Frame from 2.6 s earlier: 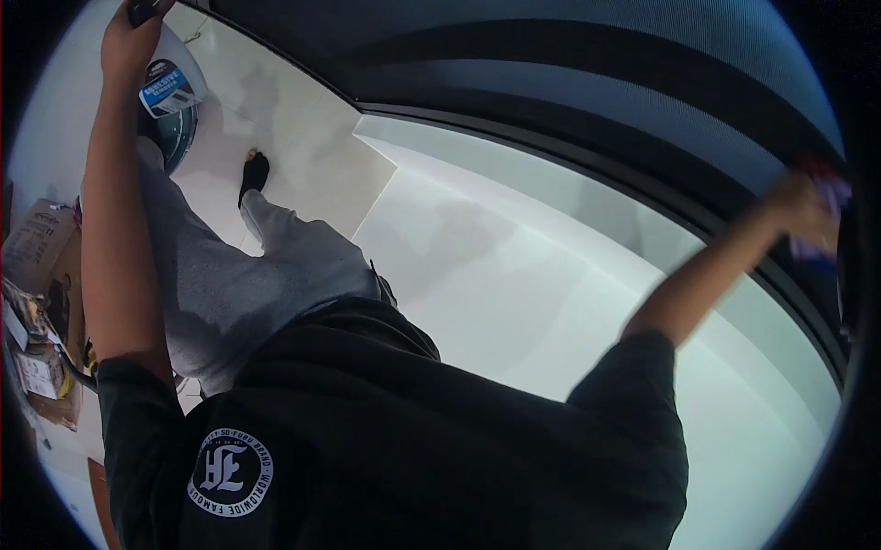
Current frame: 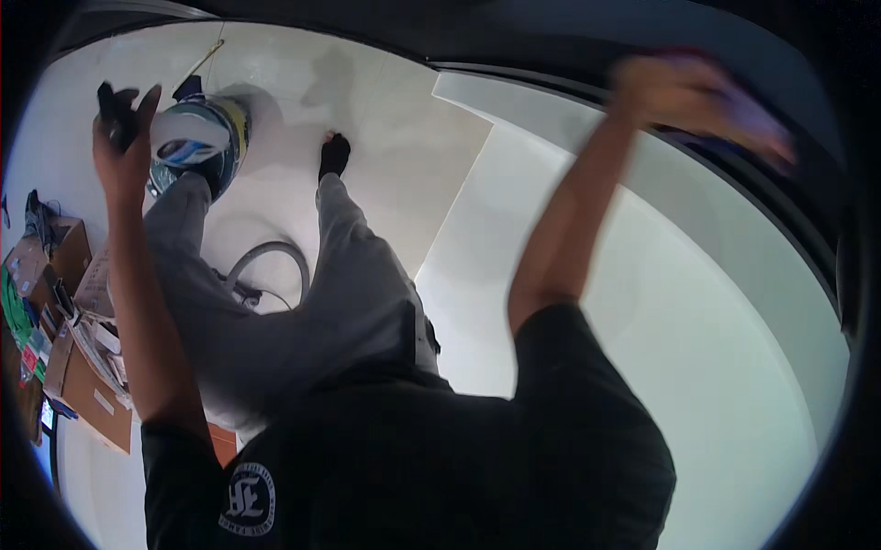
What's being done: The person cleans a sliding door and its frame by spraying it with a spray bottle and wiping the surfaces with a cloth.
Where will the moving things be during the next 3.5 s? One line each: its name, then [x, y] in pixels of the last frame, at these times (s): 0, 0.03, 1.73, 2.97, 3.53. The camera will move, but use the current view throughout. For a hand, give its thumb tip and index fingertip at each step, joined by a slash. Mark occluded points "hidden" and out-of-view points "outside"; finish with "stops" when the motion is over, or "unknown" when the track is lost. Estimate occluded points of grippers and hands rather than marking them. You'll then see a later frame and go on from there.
white spray bottle with blue label: [179, 143] [175, 146] [425, 252] [566, 209] [550, 198]
purple, blue and red cloth: [723, 107] [658, 72] [409, 259] hidden hidden
left hand: [148, 100]/[131, 102] [149, 101]/[133, 103] [449, 318]/[427, 271] unknown
right hand: [691, 60]/[726, 82] [641, 46]/[678, 63] [395, 290]/[427, 238] [583, 214]/[595, 191] [562, 204]/[578, 184]

